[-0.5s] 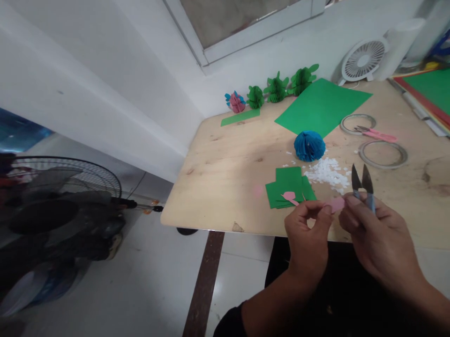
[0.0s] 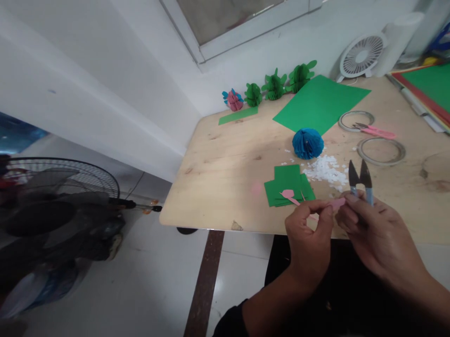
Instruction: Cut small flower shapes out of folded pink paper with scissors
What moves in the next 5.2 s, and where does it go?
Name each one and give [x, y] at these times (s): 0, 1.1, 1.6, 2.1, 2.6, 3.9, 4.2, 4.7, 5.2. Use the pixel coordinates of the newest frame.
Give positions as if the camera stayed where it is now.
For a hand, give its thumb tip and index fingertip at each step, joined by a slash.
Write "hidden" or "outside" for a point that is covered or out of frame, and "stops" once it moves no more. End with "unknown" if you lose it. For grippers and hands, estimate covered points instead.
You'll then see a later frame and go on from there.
small folded pink paper piece: [337, 203] [328, 197] [329, 192] [331, 191] [330, 191] [333, 193] [332, 193] [328, 194] [327, 197]
thread snips with blue-gray handles: [361, 189] [358, 197] [344, 212] [343, 207] [342, 206] [345, 207] [344, 208] [342, 211] [342, 214]
left hand: [331, 207]/[338, 206] [327, 194]/[325, 202] [332, 190]/[327, 201] [336, 188]/[329, 199] [334, 187]/[328, 199] [336, 191]/[330, 202] [334, 190]/[330, 201] [330, 192]/[326, 201] [330, 192]/[325, 200]
right hand: [340, 193]/[358, 217] [359, 191]/[347, 213] [343, 208]/[340, 234] [336, 205]/[336, 230] [341, 206]/[337, 230] [343, 206]/[343, 234] [345, 207]/[344, 234] [344, 209]/[342, 236] [343, 211]/[330, 229]

